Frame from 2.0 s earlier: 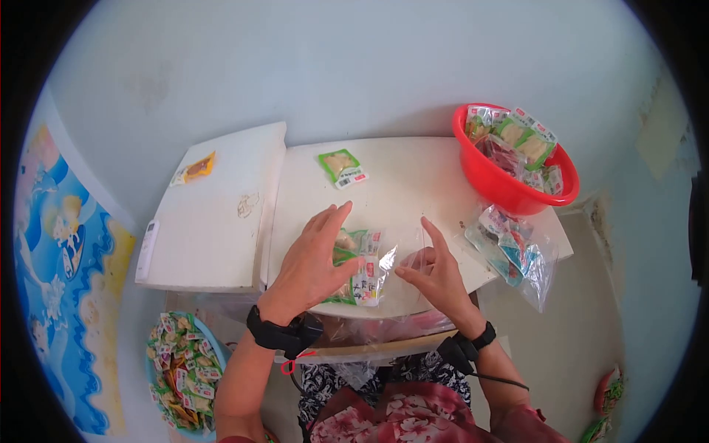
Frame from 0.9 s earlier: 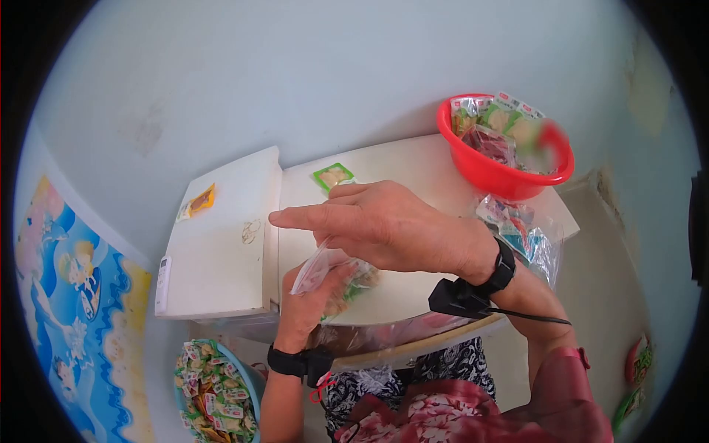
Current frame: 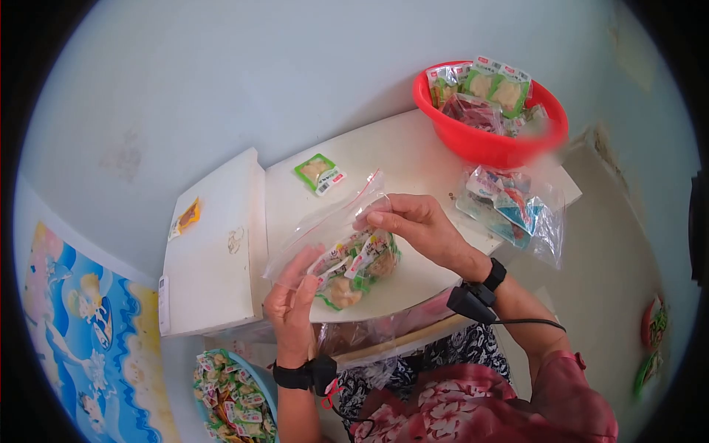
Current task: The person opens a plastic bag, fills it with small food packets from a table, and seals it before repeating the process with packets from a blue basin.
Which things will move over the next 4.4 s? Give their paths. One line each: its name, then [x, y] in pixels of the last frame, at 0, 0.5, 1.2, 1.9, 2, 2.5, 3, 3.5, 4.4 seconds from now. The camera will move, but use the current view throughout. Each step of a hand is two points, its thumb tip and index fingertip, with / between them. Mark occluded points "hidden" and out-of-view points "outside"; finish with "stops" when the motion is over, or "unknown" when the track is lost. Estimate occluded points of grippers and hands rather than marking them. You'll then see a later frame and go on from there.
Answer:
clear zip bag filled with snack packets: [343, 253] [340, 259] [343, 268] [345, 273] [345, 273] [354, 274] [329, 293] [361, 243] [483, 82]
left hand: [307, 274]/[311, 251] [300, 275]/[312, 264] [302, 270]/[272, 238] [328, 293]/[315, 274] [338, 297]/[314, 269] [346, 304]/[332, 273] [348, 309]/[330, 278] [351, 306]/[330, 266] [347, 297]/[334, 265]
right hand: [374, 219]/[362, 223] [379, 231]/[363, 231] [376, 236]/[387, 234] [391, 247]/[377, 253] [392, 248]/[377, 252] [398, 238]/[382, 235] [356, 290]/[364, 277] [375, 221]/[386, 220] [476, 62]/[486, 69]

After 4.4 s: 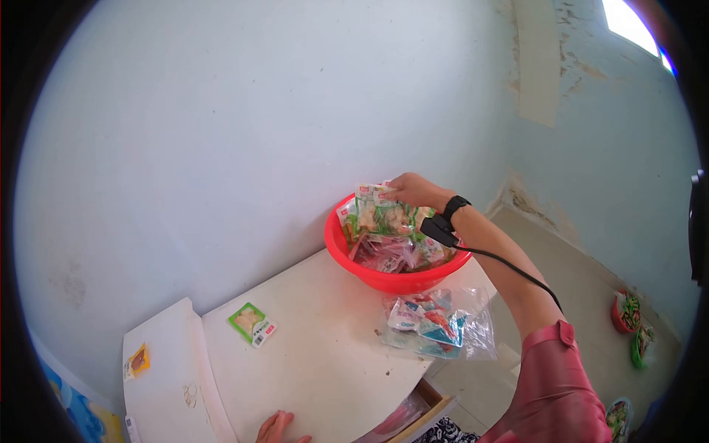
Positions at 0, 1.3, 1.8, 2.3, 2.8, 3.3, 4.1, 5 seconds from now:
clear zip bag filled with snack packets: [390, 215] [366, 216] stops
clear zip bag: hidden hidden hidden hidden outside [298, 416] [297, 432] [303, 431]
left hand: [305, 437]/[286, 414] [298, 434]/[285, 418] [296, 438]/[284, 420] outside outside outside/[287, 428] [298, 442]/outside outside
right hand: [382, 195]/[392, 197] [377, 211]/[378, 197] [404, 431]/[398, 428] [398, 437]/[385, 430] outside [338, 371]/[334, 375] outside [324, 432]/[324, 438]

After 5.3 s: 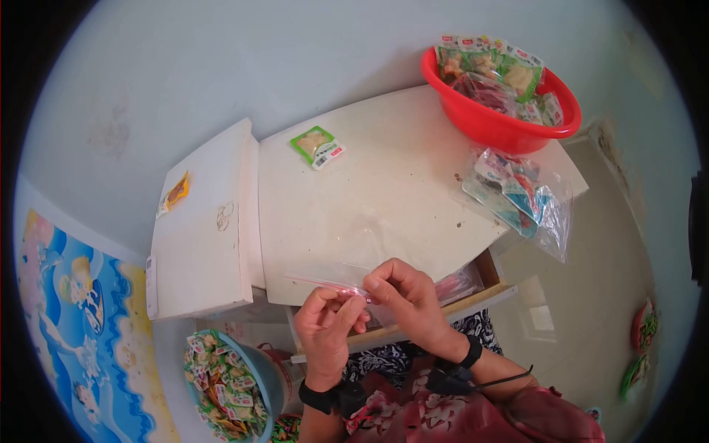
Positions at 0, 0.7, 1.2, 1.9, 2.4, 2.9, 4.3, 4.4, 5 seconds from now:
clear zip bag: [349, 266] [333, 262] [340, 264] [347, 258] [351, 259] [350, 257] [337, 286] [322, 283] [322, 283]
left hand: [356, 299]/[351, 299] [347, 305]/[346, 292] [355, 303]/[350, 295] [352, 310]/[355, 298] [351, 309]/[355, 294] [351, 310]/[355, 293] [300, 304]/[304, 303] [315, 305]/[315, 302] [327, 315]/[320, 302]
right hand: [370, 281]/[370, 289] [362, 306]/[351, 294] [369, 299]/[360, 294] [366, 302]/[361, 302] [364, 308]/[360, 304] [362, 304]/[360, 306] [388, 291]/[389, 288] [373, 297]/[368, 268] [366, 266]/[369, 258]

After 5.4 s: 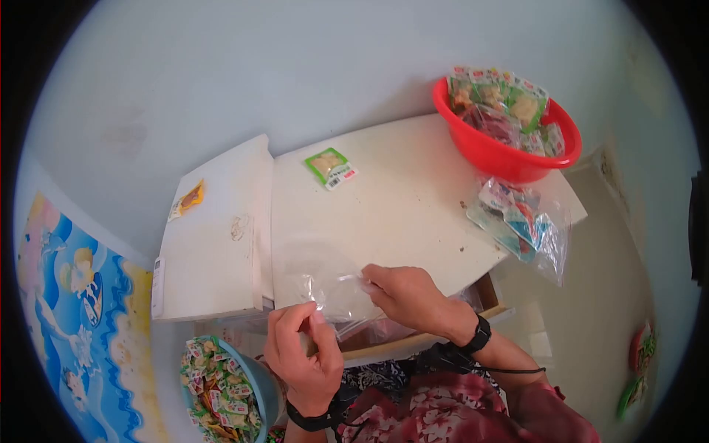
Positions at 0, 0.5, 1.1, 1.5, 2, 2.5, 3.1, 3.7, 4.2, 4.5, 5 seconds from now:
clear zip bag: [323, 288] [358, 262] [386, 272] [394, 267] [385, 278] [391, 272] [389, 280] [396, 276] [397, 279] [397, 277] [392, 273]
pair of green snack packets: hidden hidden hidden hidden hidden [215, 419] [181, 304] [200, 286] stops
left hand: [312, 313]/[308, 303] [303, 322]/[282, 296] [259, 410]/[255, 408] [222, 415]/[227, 423] [221, 392]/[219, 397] [208, 422]/[206, 422] [163, 304]/[156, 297] [189, 391]/[191, 389] [249, 413]/[248, 423] [237, 415]/[223, 413] [237, 414]/[225, 416]
right hand: [371, 294]/[369, 280] [394, 255]/[388, 248] [405, 265]/[404, 250] [409, 263]/[411, 249] [398, 270]/[401, 257] [404, 267]/[403, 257] [410, 276]/[401, 265] [408, 271]/[403, 258] [406, 267]/[403, 257] stops

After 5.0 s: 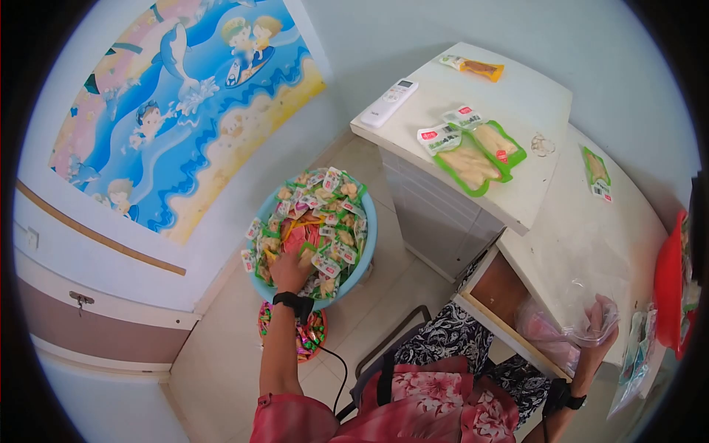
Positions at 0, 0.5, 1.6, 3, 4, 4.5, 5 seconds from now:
green snack packet: hidden [306, 201] [508, 110] stops
green snack packet: hidden hidden hidden [452, 125] [464, 118] stops
left hand: [310, 267]/[296, 258] [311, 206]/[318, 204] [299, 211]/[305, 217] [427, 138]/[432, 136] [318, 255]/[305, 250] [349, 240]/[337, 228] [341, 235]/[335, 239]

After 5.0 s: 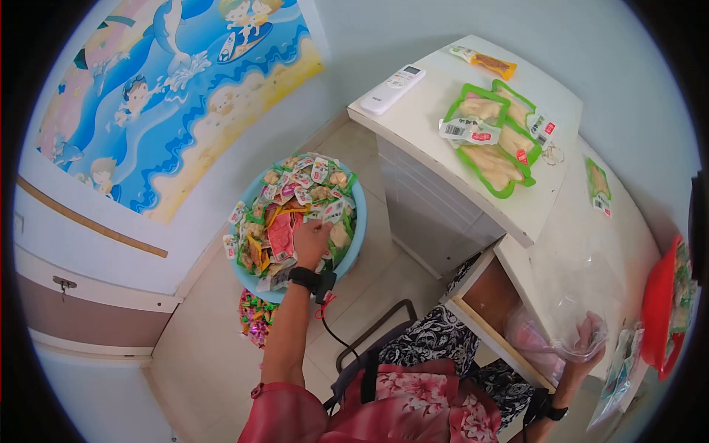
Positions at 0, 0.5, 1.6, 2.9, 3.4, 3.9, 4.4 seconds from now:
clear zip bag: [574, 316] [568, 318] [568, 288] [621, 335] [608, 330] [606, 329] [591, 339]
green snack packet: hidden [279, 232] [442, 307] [647, 349] [613, 323] [588, 313] [597, 318]
left hand: [329, 225]/[323, 229] [272, 233]/[279, 224] [442, 282]/[463, 277] [617, 324]/[633, 312] [609, 318]/[615, 319] [599, 364]/[610, 369] [612, 330]/[633, 304]
right hand: [586, 324]/[589, 315] [585, 323]/[589, 316] [592, 313]/[593, 310] [651, 364]/[652, 358] [622, 326]/[620, 320] [590, 344]/[581, 343] [589, 332]/[593, 316]

